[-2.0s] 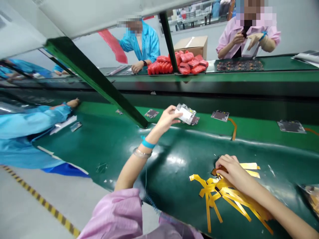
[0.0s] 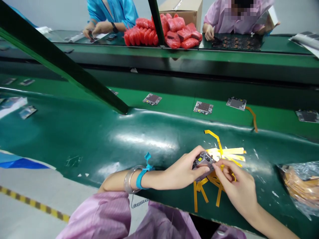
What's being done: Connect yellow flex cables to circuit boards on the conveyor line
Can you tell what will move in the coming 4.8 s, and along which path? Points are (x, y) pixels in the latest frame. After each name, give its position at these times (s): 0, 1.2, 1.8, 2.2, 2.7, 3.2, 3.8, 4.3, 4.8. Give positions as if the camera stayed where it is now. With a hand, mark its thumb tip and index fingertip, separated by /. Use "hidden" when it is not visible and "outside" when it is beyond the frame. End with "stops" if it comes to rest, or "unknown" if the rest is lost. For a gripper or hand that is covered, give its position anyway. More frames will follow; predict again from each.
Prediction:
small grey circuit board: (204, 165) (197, 171) (190, 146) (198, 97) (272, 110) stops
small grey circuit board: (153, 100) (153, 100) (153, 100) (173, 104) (171, 110) (197, 142) (202, 162) (202, 168) (196, 172)
yellow flex cable: (231, 173) (232, 197) (222, 173) (224, 123) (220, 113) stops
yellow flex cable: hidden hidden hidden hidden hidden (216, 160) (234, 159) (228, 170) (220, 174)
left hand: (212, 169)/(207, 163) (211, 178)/(211, 173) (192, 119)/(193, 121) (175, 107)/(177, 97) (174, 114)/(171, 105) (200, 147)/(190, 139) (206, 166)/(203, 157) (209, 174)/(200, 160) (209, 176)/(207, 173)
right hand: (216, 167)/(216, 167) (213, 171)/(216, 178) (205, 147)/(205, 145) (210, 102)/(211, 102) (214, 121)/(212, 121) (208, 154)/(208, 157) (222, 154)/(227, 151) (214, 166)/(216, 165) (212, 173)/(212, 180)

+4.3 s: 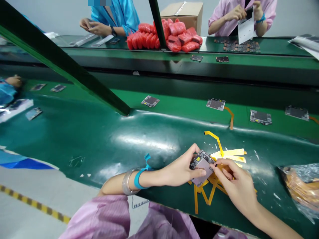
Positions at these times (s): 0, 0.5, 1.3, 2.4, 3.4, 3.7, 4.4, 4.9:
small grey circuit board: (202, 168) (196, 172) (195, 174) (201, 96) (215, 100) stops
small grey circuit board: (150, 102) (150, 102) (150, 102) (176, 105) (205, 156) (203, 166) (197, 169) (193, 171)
yellow flex cable: (227, 170) (219, 174) (219, 176) (217, 111) (225, 115) stops
yellow flex cable: hidden hidden hidden hidden (235, 172) (228, 166) (228, 174) (228, 197)
left hand: (209, 174)/(201, 161) (209, 176)/(207, 174) (209, 181)/(208, 179) (172, 110)/(181, 100) (205, 161)/(202, 145) (210, 172)/(198, 161) (212, 171)/(201, 164) (209, 177)/(204, 175)
right hand: (214, 167)/(216, 166) (212, 173)/(212, 181) (209, 177)/(211, 185) (217, 96)/(215, 98) (230, 153)/(226, 151) (217, 163)/(218, 163) (220, 175)/(220, 164) (210, 178)/(215, 187)

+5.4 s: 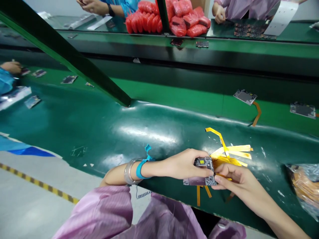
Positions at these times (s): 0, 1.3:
small grey circuit board: (200, 172) (197, 163)
yellow flex cable: (230, 186) (228, 172)
left hand: (214, 174)/(206, 172) (211, 154)/(202, 161)
right hand: (214, 178)/(219, 185) (216, 165)/(209, 161)

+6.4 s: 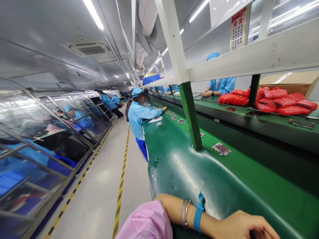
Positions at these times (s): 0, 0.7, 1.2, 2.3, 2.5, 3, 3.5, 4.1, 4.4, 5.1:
small grey circuit board: (221, 149) (221, 149) (221, 149) (269, 162) outside outside outside outside outside outside

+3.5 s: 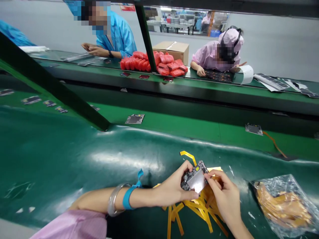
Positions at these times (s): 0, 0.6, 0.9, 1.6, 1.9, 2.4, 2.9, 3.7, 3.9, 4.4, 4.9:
small grey circuit board: (195, 179) (185, 185) (183, 181) (181, 186) (179, 187) (174, 183) (176, 185) (184, 189) (183, 188) (176, 191) (174, 190)
yellow flex cable: (215, 181) (199, 196) (203, 203) (202, 204) (200, 204) (200, 197) (202, 204) (201, 174) (203, 181) (201, 196) (203, 201)
left hand: (201, 198)/(192, 178) (200, 185)/(194, 182) (198, 183)/(193, 181) (197, 187)/(192, 186) (195, 192)/(191, 187) (194, 186)/(184, 182) (194, 182)/(190, 183) (198, 183)/(192, 181) (196, 183)/(194, 180) (196, 192)/(197, 185) (195, 193)/(195, 189)
right hand: (207, 176)/(208, 178) (196, 191)/(198, 183) (204, 182)/(205, 191) (198, 187)/(202, 196) (195, 187)/(199, 197) (208, 175)/(195, 187) (200, 181)/(196, 184) (205, 183)/(202, 183) (206, 182)/(207, 173) (201, 188)/(201, 189) (200, 193)/(200, 193)

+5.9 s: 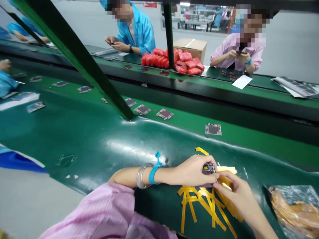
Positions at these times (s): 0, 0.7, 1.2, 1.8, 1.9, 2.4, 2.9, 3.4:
small grey circuit board: (208, 173) (263, 134) stops
small grey circuit board: (165, 114) (172, 116) (185, 131) (205, 175) (206, 177) (207, 175) (204, 174) (196, 176)
yellow flex cable: (227, 185) (288, 150) stops
yellow flex cable: (206, 153) (206, 153) (209, 162) (226, 179) (227, 182) (225, 183) (219, 183) (218, 188)
left hand: (220, 178)/(217, 173) (173, 120)/(178, 115) (187, 132)/(185, 128) (208, 185)/(204, 179) (208, 185)/(203, 181) (208, 185)/(203, 181) (210, 187)/(207, 178) (209, 183)/(201, 181)
right hand: (214, 185)/(212, 174) (253, 144)/(252, 143) (195, 144)/(198, 145) (217, 173)/(217, 175) (218, 173)/(218, 176) (219, 175)/(219, 177) (217, 178)/(216, 180) (214, 181)/(216, 195)

